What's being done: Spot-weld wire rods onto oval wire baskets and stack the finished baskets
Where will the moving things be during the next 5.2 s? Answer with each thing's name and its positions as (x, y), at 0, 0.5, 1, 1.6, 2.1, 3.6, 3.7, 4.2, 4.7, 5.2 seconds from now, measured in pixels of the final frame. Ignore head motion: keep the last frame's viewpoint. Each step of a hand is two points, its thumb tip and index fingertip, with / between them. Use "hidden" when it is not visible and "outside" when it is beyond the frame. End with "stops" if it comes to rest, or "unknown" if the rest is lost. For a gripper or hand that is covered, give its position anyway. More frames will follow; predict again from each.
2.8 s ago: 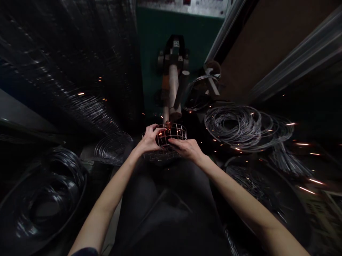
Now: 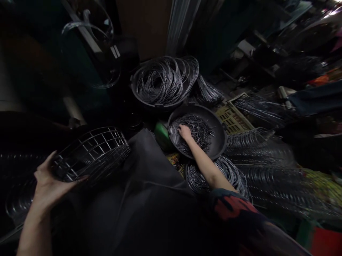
oval wire basket: (91, 155) (99, 152) (93, 159) (85, 151) (86, 147) (76, 136) (73, 139) (75, 161) (87, 155) (83, 151)
short wire rod: hidden (150, 131) (95, 167) (87, 156) (83, 150) hidden hidden hidden hidden hidden
left hand: (86, 174)/(54, 152) (93, 170)/(70, 151) (93, 175)/(74, 158) (88, 165)/(67, 146) (86, 162)/(67, 142) (70, 156)/(20, 142) (68, 158)/(15, 144) (80, 175)/(59, 157) (92, 170)/(71, 149) (89, 165)/(65, 143)
right hand: (178, 130)/(178, 129) (152, 136)/(152, 133) (102, 169)/(96, 165) (93, 157)/(88, 156) (89, 154)/(84, 151) (138, 153)/(141, 155) (141, 155)/(143, 157) (71, 171)/(77, 168) (96, 161)/(88, 159) (94, 155)/(87, 154)

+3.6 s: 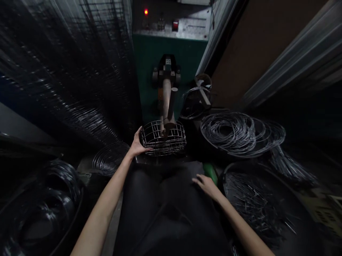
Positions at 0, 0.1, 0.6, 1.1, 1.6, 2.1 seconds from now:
oval wire basket: (163, 139) (162, 140) (163, 154) (167, 155) (167, 150) (167, 150)
left hand: (153, 148)/(141, 127) (152, 149)/(140, 127) (156, 165)/(156, 146) (163, 166)/(162, 145) (164, 162)/(162, 140) (163, 158)/(161, 138)
right hand: (195, 178)/(194, 181) (196, 182)/(195, 184) (163, 159)/(162, 159) (171, 162)/(165, 157) (172, 157)/(167, 154) (172, 153)/(165, 149)

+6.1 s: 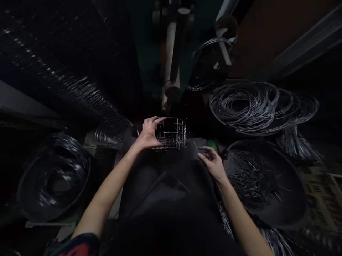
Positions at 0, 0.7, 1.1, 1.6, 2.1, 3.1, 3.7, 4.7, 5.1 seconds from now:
oval wire basket: (168, 134) (167, 131) (164, 130) (165, 126) (164, 126) (164, 119) (163, 116) (155, 129) (159, 133)
short wire rod: (196, 146) (165, 132) (164, 132) (165, 126) (165, 126) hidden hidden hidden hidden
left hand: (165, 145)/(164, 118) (162, 142)/(162, 133) (162, 139)/(162, 131) (162, 134)/(163, 126) (162, 134)/(162, 125) (162, 123)/(156, 104) (162, 115)/(156, 95) (151, 138)/(148, 119) (157, 143)/(157, 128)
right hand: (196, 154)/(196, 151) (171, 140)/(165, 132) (171, 139)/(164, 134) (172, 133)/(166, 129) (170, 132)/(165, 128) (172, 119)/(169, 118) (172, 108)/(174, 108) (169, 146)/(169, 144) (159, 137)/(159, 137)

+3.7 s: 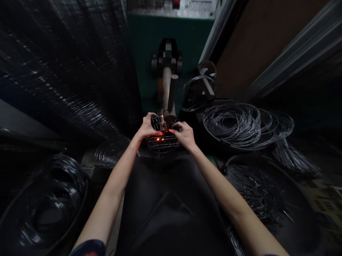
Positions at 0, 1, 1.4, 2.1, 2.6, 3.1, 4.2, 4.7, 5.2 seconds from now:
oval wire basket: (164, 135) (157, 148) (160, 151) (162, 144) (164, 142) (162, 140) (160, 132) (164, 136) (165, 135)
left hand: (162, 134)/(157, 117) (153, 156)/(150, 139) (159, 161)/(159, 146) (165, 155)/(164, 138) (164, 151)/(162, 133) (164, 142)/(161, 125) (148, 117)/(150, 110) (156, 122)/(157, 120) (157, 123)/(157, 122)
right hand: (171, 128)/(173, 128) (171, 163)/(170, 162) (160, 155)/(161, 154) (171, 152)/(166, 147) (170, 148)/(165, 143) (171, 140)/(166, 137) (172, 112)/(170, 115) (172, 114)/(169, 114) (172, 112)/(169, 114)

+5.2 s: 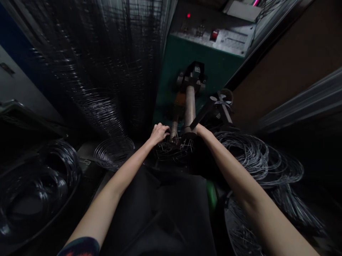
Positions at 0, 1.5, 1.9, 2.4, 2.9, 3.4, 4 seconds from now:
oval wire basket: (174, 148) hidden (170, 195) (168, 184) (170, 193) (173, 200) (172, 195)
oval wire grid with parallel rods: hidden hidden hidden hidden (224, 120) (196, 193) (172, 191)
left hand: (168, 134)/(169, 133) (126, 162)/(124, 161) (147, 173)/(148, 166) (154, 164)/(152, 161) (154, 167)/(153, 162) (146, 172)/(157, 161) (153, 171)/(153, 165)

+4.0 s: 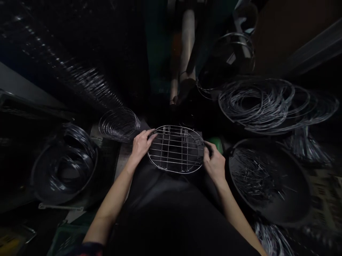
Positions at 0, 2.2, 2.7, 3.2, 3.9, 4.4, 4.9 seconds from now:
oval wire grid with parallel rods: (176, 149) (176, 149) (183, 149) (174, 148) (175, 147) stops
right hand: (206, 147)/(203, 141) (190, 129)/(190, 130) (202, 141)/(201, 134) (202, 140)/(201, 134) (207, 143)/(201, 140) (199, 148)/(198, 143) (205, 144)/(202, 140)

